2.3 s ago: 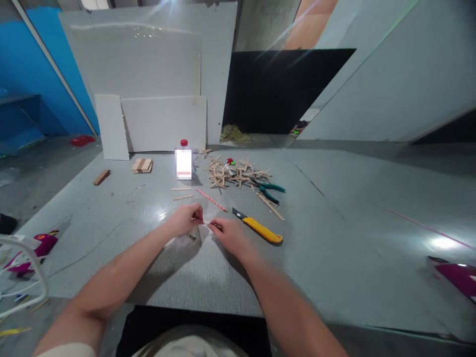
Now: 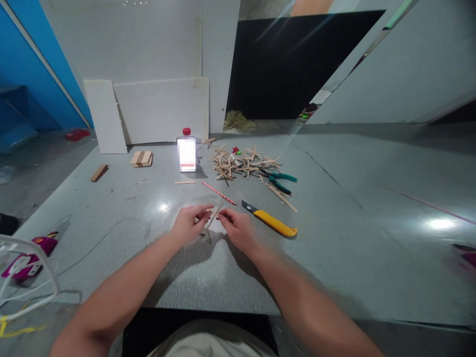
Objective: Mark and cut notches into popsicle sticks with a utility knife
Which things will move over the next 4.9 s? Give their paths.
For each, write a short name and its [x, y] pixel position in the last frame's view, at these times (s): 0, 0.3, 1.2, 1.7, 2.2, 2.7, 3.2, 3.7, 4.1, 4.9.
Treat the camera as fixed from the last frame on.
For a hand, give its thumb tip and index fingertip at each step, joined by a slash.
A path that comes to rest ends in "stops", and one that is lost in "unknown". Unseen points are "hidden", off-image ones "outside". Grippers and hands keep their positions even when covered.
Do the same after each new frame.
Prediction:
slotted popsicle stick: [213, 215] [217, 222] [213, 215] [210, 215] [210, 214] [209, 210] [201, 206] [193, 203] [186, 199] [172, 200]
plain popsicle stick: [213, 214] [214, 220] [206, 216] [205, 214] [203, 212] [203, 214] [204, 214] [204, 213] [215, 209] [212, 211]
left hand: [213, 216]/[214, 210] [220, 223]/[219, 220] [216, 216]/[215, 210] unknown
right hand: [212, 216]/[215, 218] [213, 218]/[214, 215] [212, 217]/[214, 215] [214, 216]/[214, 210] [212, 217]/[212, 211] [211, 219]/[211, 213] [210, 220]/[211, 214] [212, 218]/[212, 213] [218, 213]/[219, 207] [216, 216]/[216, 209]

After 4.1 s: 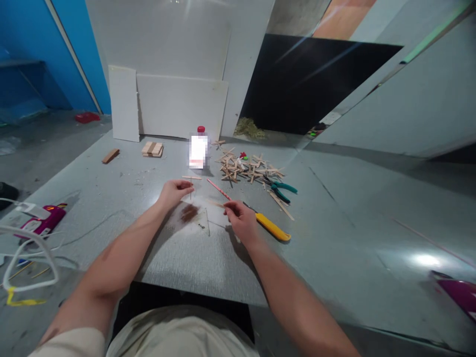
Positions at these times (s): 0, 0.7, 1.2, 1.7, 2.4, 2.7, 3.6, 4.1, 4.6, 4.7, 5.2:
pink pencil: [222, 192] [222, 192] [222, 192] [222, 192] [222, 192] [221, 190] [237, 221] [232, 223] [257, 227] [255, 226] [249, 211]
yellow utility knife: [268, 224] [268, 224] [268, 224] [268, 224] [268, 224] [268, 224] [268, 224] [270, 225] [272, 226] [270, 225] [257, 199]
slotted popsicle stick: [191, 191] [177, 190] stops
plain popsicle stick: [217, 204] [214, 206] [215, 206] [214, 210] [215, 214] stops
left hand: [193, 188]/[191, 185] [182, 190]/[180, 185] [208, 208]/[207, 199] [212, 210]/[212, 205] [210, 215]/[210, 206] [212, 235]/[207, 209] [212, 236]/[211, 213] [215, 238]/[213, 214] stops
right hand: [220, 209]/[222, 203] [218, 211]/[218, 205] [218, 208]/[219, 203] [215, 214]/[215, 208] [221, 211]/[223, 205] [222, 203]/[226, 196] [216, 208]/[217, 203] [232, 214]/[232, 208] [252, 208]/[254, 203] [253, 210]/[254, 205] [246, 202]/[249, 199]

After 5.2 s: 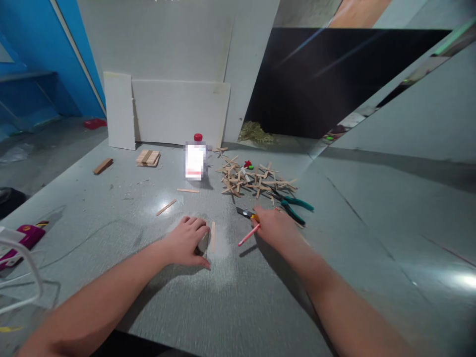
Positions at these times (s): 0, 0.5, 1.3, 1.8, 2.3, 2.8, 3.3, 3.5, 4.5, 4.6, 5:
pink pencil: [253, 232] [229, 256] [228, 258] [228, 258] [229, 255] [232, 256] stops
left hand: [211, 271]/[210, 234] [211, 267]/[212, 236] [210, 251]/[212, 234] [207, 249]/[214, 226] [206, 243]/[217, 226] [211, 254]/[215, 229] stops
right hand: [250, 222]/[253, 218] [221, 244]/[211, 240] [222, 244]/[211, 239] [223, 245]/[210, 238] [224, 245]/[211, 238] [222, 244]/[212, 239] [225, 245]/[212, 237] [226, 246]/[212, 238] [225, 243]/[213, 237] stops

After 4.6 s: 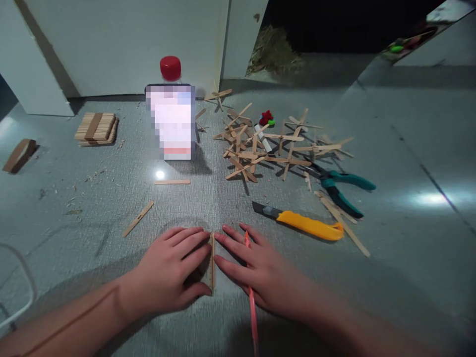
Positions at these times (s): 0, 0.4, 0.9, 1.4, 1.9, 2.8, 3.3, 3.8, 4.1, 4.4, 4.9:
pink pencil: [251, 295] [251, 295] [251, 294] [252, 294] [252, 294] [252, 294] [252, 293] [252, 293] [252, 292] [253, 292] [291, 331]
left hand: [216, 294]/[214, 249] [215, 294]/[213, 249] [216, 296]/[212, 250] [215, 290]/[212, 248] [213, 284]/[213, 243] [213, 279]/[212, 242] stops
right hand: [233, 268]/[213, 261] [233, 268]/[215, 261] [233, 271]/[214, 267] [234, 271]/[215, 267] [234, 270]/[215, 266] [233, 270]/[216, 266] [233, 271]/[216, 266] [233, 269]/[220, 266] [233, 269]/[220, 265] [233, 270]/[219, 265] [250, 271]/[232, 264]

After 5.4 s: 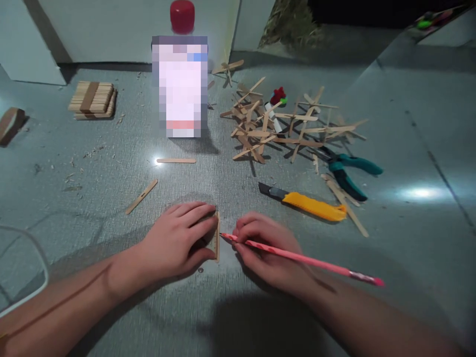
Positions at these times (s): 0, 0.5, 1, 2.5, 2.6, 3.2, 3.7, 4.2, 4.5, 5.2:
right hand: [236, 238]/[239, 248] [232, 237]/[250, 251] [232, 236]/[250, 250] [231, 238]/[252, 253] [231, 238]/[253, 254] [231, 239]/[253, 253] [231, 237]/[253, 252] [231, 236]/[252, 250] [230, 239]/[254, 254] [230, 239]/[254, 255]

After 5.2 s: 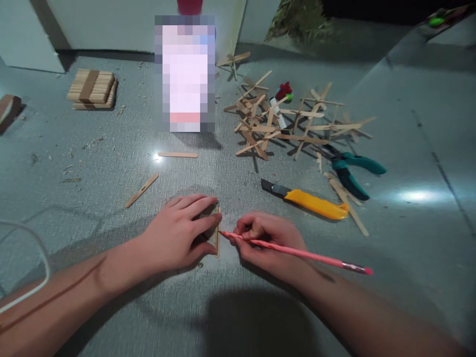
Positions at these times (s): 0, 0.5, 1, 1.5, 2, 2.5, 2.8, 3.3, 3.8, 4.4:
pink pencil: [295, 252] [309, 264] [253, 303] [250, 303] [236, 275] [240, 279] [243, 281] [251, 289] stops
left hand: [218, 248]/[220, 221] [219, 251]/[220, 219] [215, 249]/[218, 218] [219, 248]/[213, 230] [216, 248]/[212, 235] [218, 248]/[207, 236] [218, 251]/[207, 240] [218, 249]/[210, 237] [218, 249]/[220, 237] [217, 249]/[221, 238]
right hand: [231, 234]/[255, 250] [243, 232]/[253, 245] [235, 256]/[219, 249] [233, 256]/[216, 250] [231, 241]/[212, 229] [234, 243]/[214, 228] [237, 242]/[216, 229] [239, 246]/[224, 244] stops

